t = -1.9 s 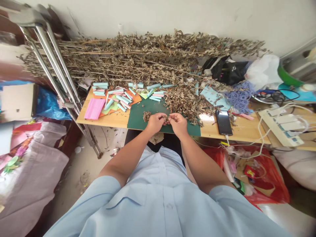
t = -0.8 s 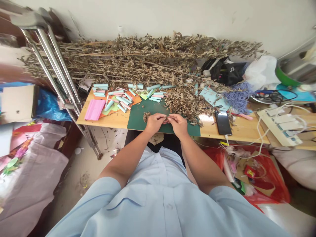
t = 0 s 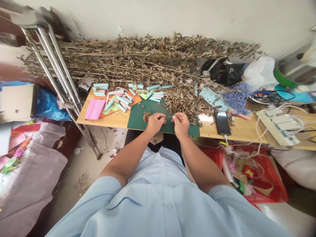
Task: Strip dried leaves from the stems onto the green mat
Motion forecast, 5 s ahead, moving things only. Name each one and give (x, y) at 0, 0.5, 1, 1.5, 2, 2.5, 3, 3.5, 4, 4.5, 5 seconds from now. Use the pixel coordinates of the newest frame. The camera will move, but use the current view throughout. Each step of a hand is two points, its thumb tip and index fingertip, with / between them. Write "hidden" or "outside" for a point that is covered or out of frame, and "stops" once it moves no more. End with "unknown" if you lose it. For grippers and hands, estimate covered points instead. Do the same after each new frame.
small dried leafy sprig: (168, 118) (163, 119) (164, 121) (167, 121) (166, 119) (166, 117) (166, 118) (165, 118) (165, 118) (150, 119) (151, 120)
left hand: (165, 117)/(166, 117) (165, 117)/(166, 116) (165, 117)/(166, 116) (166, 118)/(167, 117) (165, 119)/(166, 115) (165, 119)/(167, 114) (166, 117)/(167, 116) (165, 116)/(165, 116) (163, 117)/(165, 115) (150, 119)/(150, 118) (151, 119)/(152, 117)
right hand: (174, 116)/(176, 115) (167, 133)/(167, 130) (166, 127)/(166, 129) (170, 125)/(168, 122) (167, 119)/(167, 118) (168, 116)/(167, 116) (167, 117)/(166, 117) (166, 115)/(166, 117) (166, 115)/(166, 117) (153, 119)/(151, 119) (152, 120)/(153, 117)

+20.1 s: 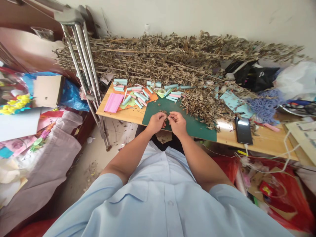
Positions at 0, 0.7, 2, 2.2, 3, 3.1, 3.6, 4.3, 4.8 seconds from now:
right hand: (169, 118)/(170, 114) (169, 122)/(171, 117) (173, 124)/(169, 120) (172, 124)/(167, 120) (176, 123)/(174, 119) (175, 123)/(173, 119) (172, 128)/(170, 126) (169, 123)/(166, 120) (166, 118)/(166, 118)

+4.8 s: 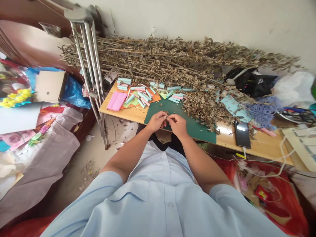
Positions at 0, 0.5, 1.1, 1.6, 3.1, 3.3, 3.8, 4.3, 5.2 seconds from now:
right hand: (168, 118)/(168, 119) (169, 119)/(168, 118) (169, 118)/(170, 116) (170, 117)/(172, 116) (169, 118)/(169, 115) (168, 118)/(169, 116) (169, 119)/(170, 117) (171, 115)/(174, 114) (169, 118)/(171, 117)

